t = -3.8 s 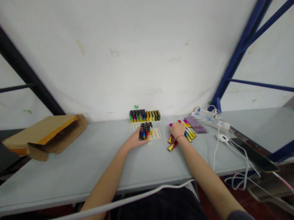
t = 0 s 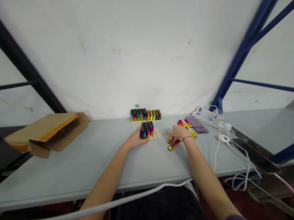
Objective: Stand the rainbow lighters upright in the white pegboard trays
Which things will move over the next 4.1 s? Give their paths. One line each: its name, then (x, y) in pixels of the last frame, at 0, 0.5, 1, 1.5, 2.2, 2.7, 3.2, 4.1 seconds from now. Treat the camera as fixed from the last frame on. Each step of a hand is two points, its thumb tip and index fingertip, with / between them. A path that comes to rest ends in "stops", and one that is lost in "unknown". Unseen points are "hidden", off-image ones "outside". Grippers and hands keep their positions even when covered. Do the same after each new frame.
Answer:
magenta-yellow lighter: (171, 139) (168, 129) (168, 123) (172, 123) (174, 122) (172, 123) (163, 125) (152, 131)
right hand: (167, 132)/(172, 133) (167, 131)/(168, 130) (166, 116)/(167, 125) (172, 118)/(172, 124) (174, 119)/(173, 124) (174, 117)/(172, 124) (160, 121)/(160, 124) (152, 131)/(151, 129)

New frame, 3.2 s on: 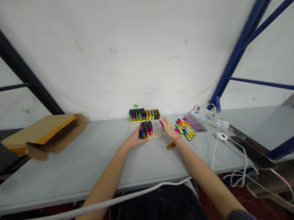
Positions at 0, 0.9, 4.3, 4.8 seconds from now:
magenta-yellow lighter: (162, 124) (151, 131) stops
right hand: (159, 121)/(159, 123) (151, 131)/(150, 129) unknown

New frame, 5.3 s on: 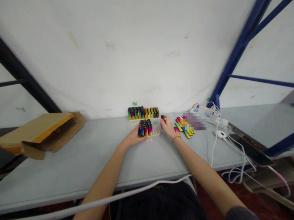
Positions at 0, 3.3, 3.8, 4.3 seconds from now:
magenta-yellow lighter: (177, 131) (169, 121) stops

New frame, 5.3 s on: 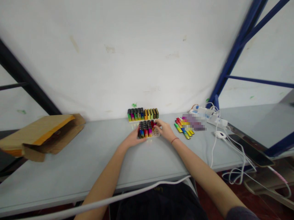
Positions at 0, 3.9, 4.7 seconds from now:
green-yellow lighter: (178, 128) hidden (156, 124)

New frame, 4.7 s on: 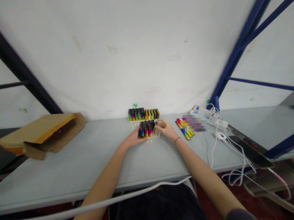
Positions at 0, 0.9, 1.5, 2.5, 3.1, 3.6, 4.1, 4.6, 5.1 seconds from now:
red-yellow lighter: (179, 124) (178, 121) (165, 125) (169, 123) (171, 123) (170, 123) (165, 122) (158, 126) (154, 131)
right hand: (155, 127)/(156, 122) (175, 123)/(175, 122) (168, 127)/(167, 127) (169, 120)/(169, 125) (171, 119)/(170, 125) (170, 119)/(169, 125) (163, 118)/(163, 121) (156, 125)/(156, 124) (155, 128)/(156, 126)

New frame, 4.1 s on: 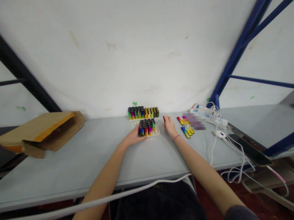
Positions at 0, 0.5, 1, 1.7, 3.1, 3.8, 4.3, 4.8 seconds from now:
red-yellow lighter: (164, 120) (158, 125) (154, 129) stops
blue-yellow lighter: (185, 132) (185, 132) (185, 132) hidden (163, 121) (166, 121) (168, 121) (171, 121)
right hand: (163, 116)/(163, 119) (156, 124)/(156, 123) (155, 126)/(156, 125) (181, 127)/(179, 125) (164, 114)/(161, 123) unknown

